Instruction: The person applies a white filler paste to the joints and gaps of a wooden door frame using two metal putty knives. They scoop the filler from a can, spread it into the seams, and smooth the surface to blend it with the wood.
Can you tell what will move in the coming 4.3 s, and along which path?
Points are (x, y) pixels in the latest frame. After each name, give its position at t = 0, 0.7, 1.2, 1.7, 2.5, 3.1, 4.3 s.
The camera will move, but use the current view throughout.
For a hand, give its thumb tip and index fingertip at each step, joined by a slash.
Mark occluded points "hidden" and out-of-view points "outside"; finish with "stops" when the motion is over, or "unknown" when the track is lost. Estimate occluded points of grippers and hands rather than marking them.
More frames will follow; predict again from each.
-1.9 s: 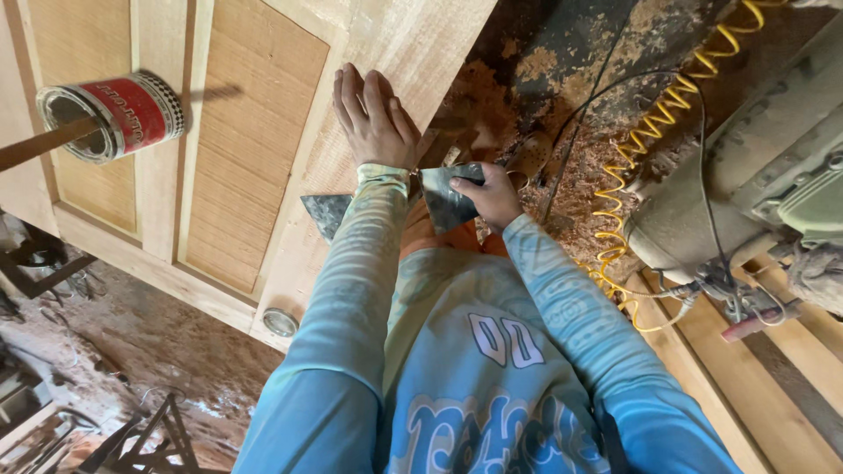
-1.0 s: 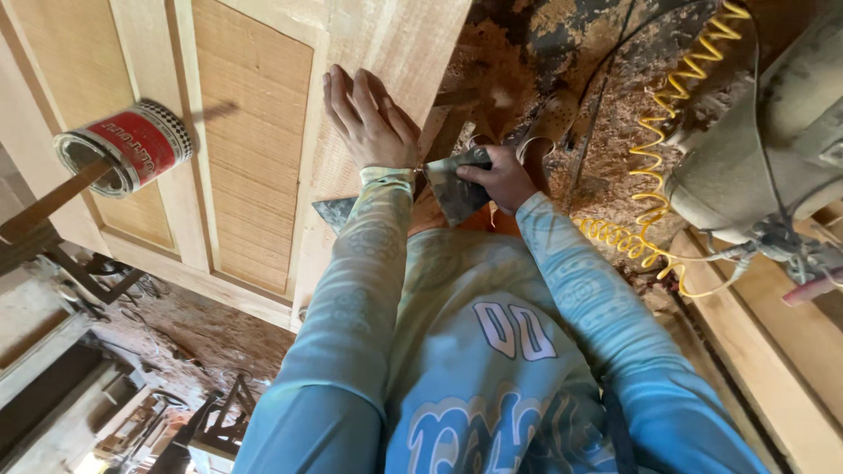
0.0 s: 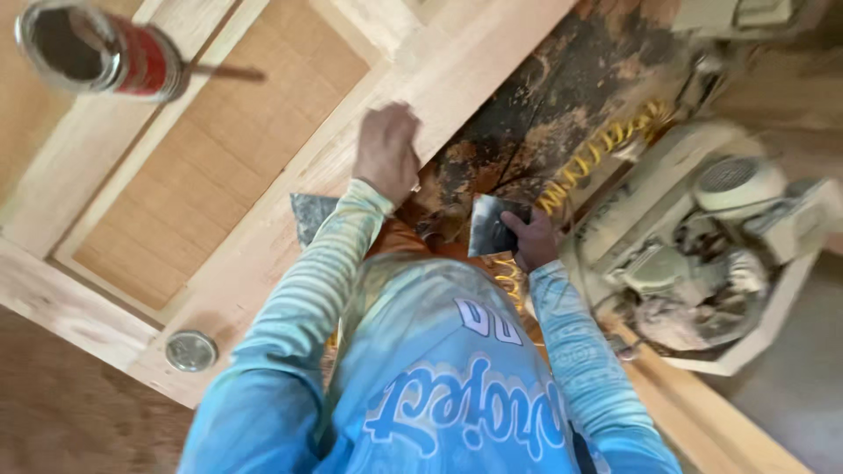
dark metal putty scraper: (497, 225) (487, 176) (431, 145) (437, 89) (410, 79) (441, 9) (392, 73)
metal putty scraper with filler blob: (314, 216) (314, 216) (314, 216) (330, 222) (347, 178) (360, 98) (339, 105)
small white tube with red print: hidden (202, 135) (114, 131) stops
left hand: (403, 143)/(417, 124) (219, 135)/(196, 132) (254, 225)/(246, 218) (344, 253)/(316, 248) (342, 178)/(335, 158) (343, 113)/(340, 94) (313, 107)/(326, 80)
right hand: (509, 218)/(507, 209) (498, 160)/(497, 154) (437, 126)/(428, 107) (436, 79)/(433, 74) (409, 71)/(399, 64) (450, 6)/outside (511, 111)/(411, 67)

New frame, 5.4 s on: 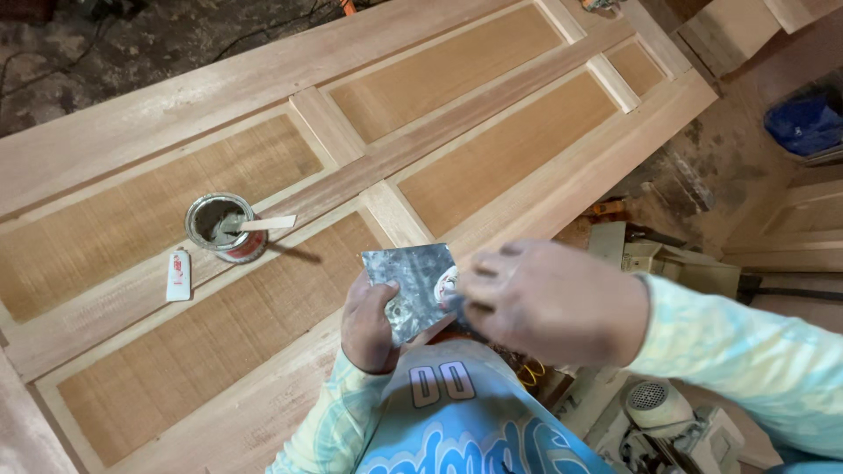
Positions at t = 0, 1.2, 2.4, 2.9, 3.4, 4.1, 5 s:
dark metal putty scraper: (456, 304) hidden hidden (482, 261) (482, 283) (472, 273) (467, 282)
left hand: (393, 290)/(409, 270) (382, 282)/(397, 267) (386, 283)/(398, 267) (394, 286)/(397, 273) (397, 281)/(411, 259) (406, 280)/(420, 257) (405, 280)/(422, 258)
right hand: (488, 325)/(485, 306) (493, 320)/(507, 306) (497, 320)/(511, 306) (506, 310)/(497, 293) (514, 300)/(492, 285) (512, 295)/(485, 280) (507, 290)/(485, 284)

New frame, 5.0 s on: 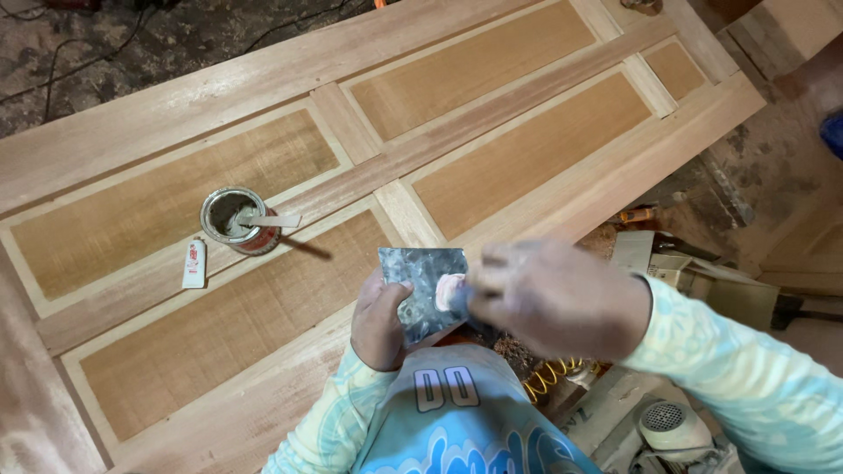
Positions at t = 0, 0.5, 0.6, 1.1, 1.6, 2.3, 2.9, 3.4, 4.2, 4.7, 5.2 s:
dark metal putty scraper: (464, 298) (484, 293) (470, 307) (469, 301) (464, 293) (454, 287) (480, 278) (500, 277) (474, 261) (478, 267) (495, 202)
metal putty scraper with filler blob: (424, 291) (425, 290) (424, 290) (424, 287) (417, 283) (413, 281) (423, 270) (411, 272) (411, 292) (432, 283) (405, 247)
left hand: (405, 286)/(425, 264) (400, 284)/(418, 262) (402, 284)/(419, 262) (417, 286)/(418, 269) (395, 278)/(413, 257) (392, 275)/(410, 253) (398, 264)/(409, 261) (384, 271)/(397, 256) (388, 294)/(394, 292) (419, 279)/(417, 282) (384, 248)/(391, 243)
right hand: (505, 309)/(483, 301) (512, 311)/(497, 298) (494, 313)/(492, 303) (509, 315)/(500, 303) (496, 304)/(468, 288) (475, 295)/(450, 283) (506, 316)/(472, 280) (538, 291)/(519, 274) (476, 266)/(465, 257) (484, 270)/(466, 266) (502, 204)/(491, 201)

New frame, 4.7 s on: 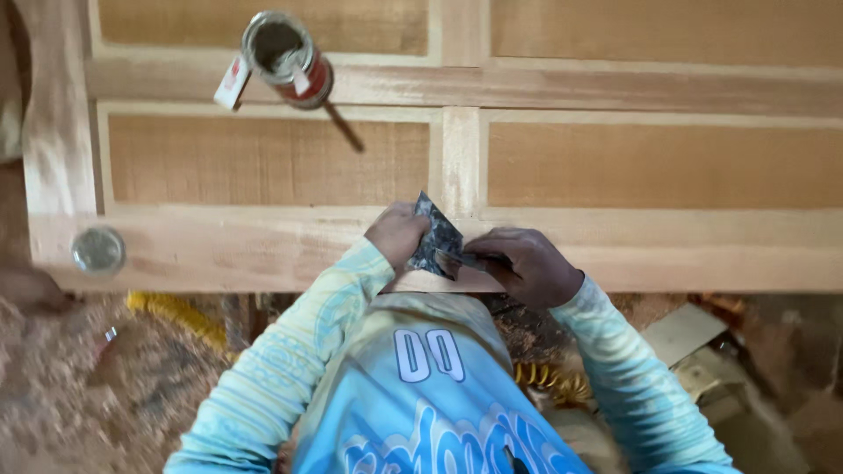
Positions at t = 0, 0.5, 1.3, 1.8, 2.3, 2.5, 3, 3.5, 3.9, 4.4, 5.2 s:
dark metal putty scraper: (477, 258) (530, 203) (526, 185) (539, 181) (547, 195) (523, 213) (512, 194) (498, 199) (511, 187) (371, 265) (151, 333)
metal putty scraper with filler blob: (436, 240) (428, 188) (461, 191) (444, 189) (438, 211) (432, 213) (424, 191) (420, 181) (381, 203) (319, 253) outside
left hand: (425, 227)/(424, 228) (404, 176)/(416, 174) (435, 186)/(451, 162) (414, 191)/(429, 162) (417, 200)/(432, 193) (418, 201)/(421, 201) (398, 192)/(407, 188) (391, 187)/(409, 165) (353, 210)/(372, 181) (302, 264)/(307, 251) outside/(87, 451)
right hand: (481, 265)/(465, 249) (537, 211)/(526, 199) (530, 220)/(524, 204) (551, 196)/(547, 180) (550, 176)/(543, 171) (524, 199)/(518, 195) (526, 204)/(527, 186) (514, 228)/(494, 207) (541, 195)/(529, 182) (378, 272)/(376, 259) (144, 329)/(151, 321)

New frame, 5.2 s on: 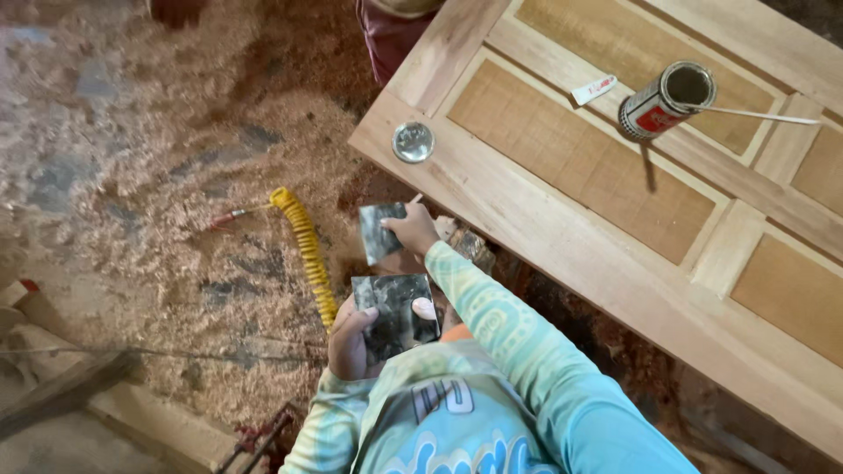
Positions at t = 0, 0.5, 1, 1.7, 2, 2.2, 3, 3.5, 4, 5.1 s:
dark metal putty scraper: (383, 230) (383, 157) (459, 176) (513, 262) (477, 208) (463, 198) (460, 114) (470, 55) (482, 2) (462, 10)
metal putty scraper with filler blob: (395, 312) (345, 259) (315, 196) (383, 92) (384, 20) (392, 13) (445, 48) outside outside outside
round metal can lid: (412, 141) (418, 142) (478, 158) (560, 210) (560, 210) (560, 210) (560, 210) (560, 210) hidden hidden
left hand: (365, 316)/(388, 287) (316, 252)/(341, 230) (293, 186)/(321, 168) (367, 77)/(396, 75) (369, 11)/(390, 7) outside (441, 33)/(454, 49) outside/(435, 7) outside outside
right hand: (386, 224)/(387, 222) (383, 136)/(395, 139) (476, 161)/(489, 163) (518, 266)/(527, 258) (478, 212)/(480, 205) (469, 200)/(467, 193) (463, 116)/(468, 117) (473, 53)/(480, 63) (485, 13)/(476, 23) (454, 8)/(455, 12)

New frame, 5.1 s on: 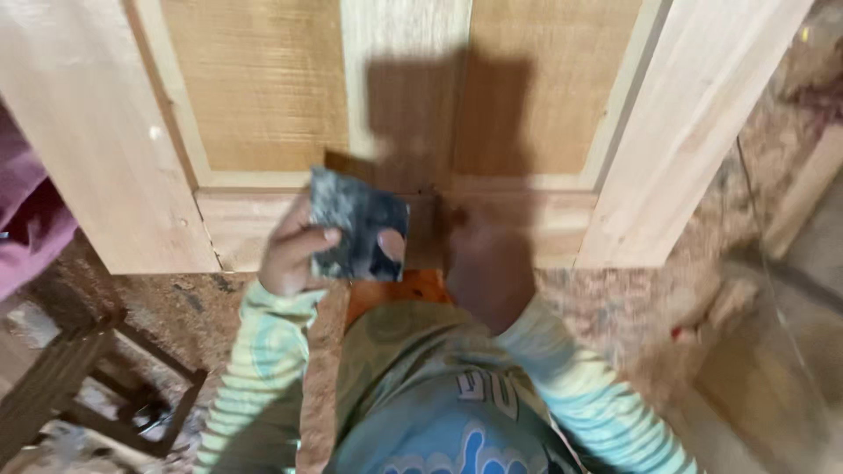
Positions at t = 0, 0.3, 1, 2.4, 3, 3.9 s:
dark metal putty scraper: (440, 234) (443, 236) (517, 273) (491, 241) (510, 176) (479, 161)
metal putty scraper with filler blob: (358, 228) (329, 181) (458, 151) (468, 145) (335, 76) (319, 91)
left hand: (330, 237)/(342, 179) (302, 189)/(320, 136) (436, 159)/(462, 132) (446, 154)/(475, 118) (313, 83)/(329, 33) (293, 100)/(312, 57)
right hand: (454, 247)/(451, 240) (450, 259)/(442, 226) (511, 319)/(508, 289) (494, 298)/(475, 259) (526, 191)/(515, 173) (487, 172)/(491, 159)

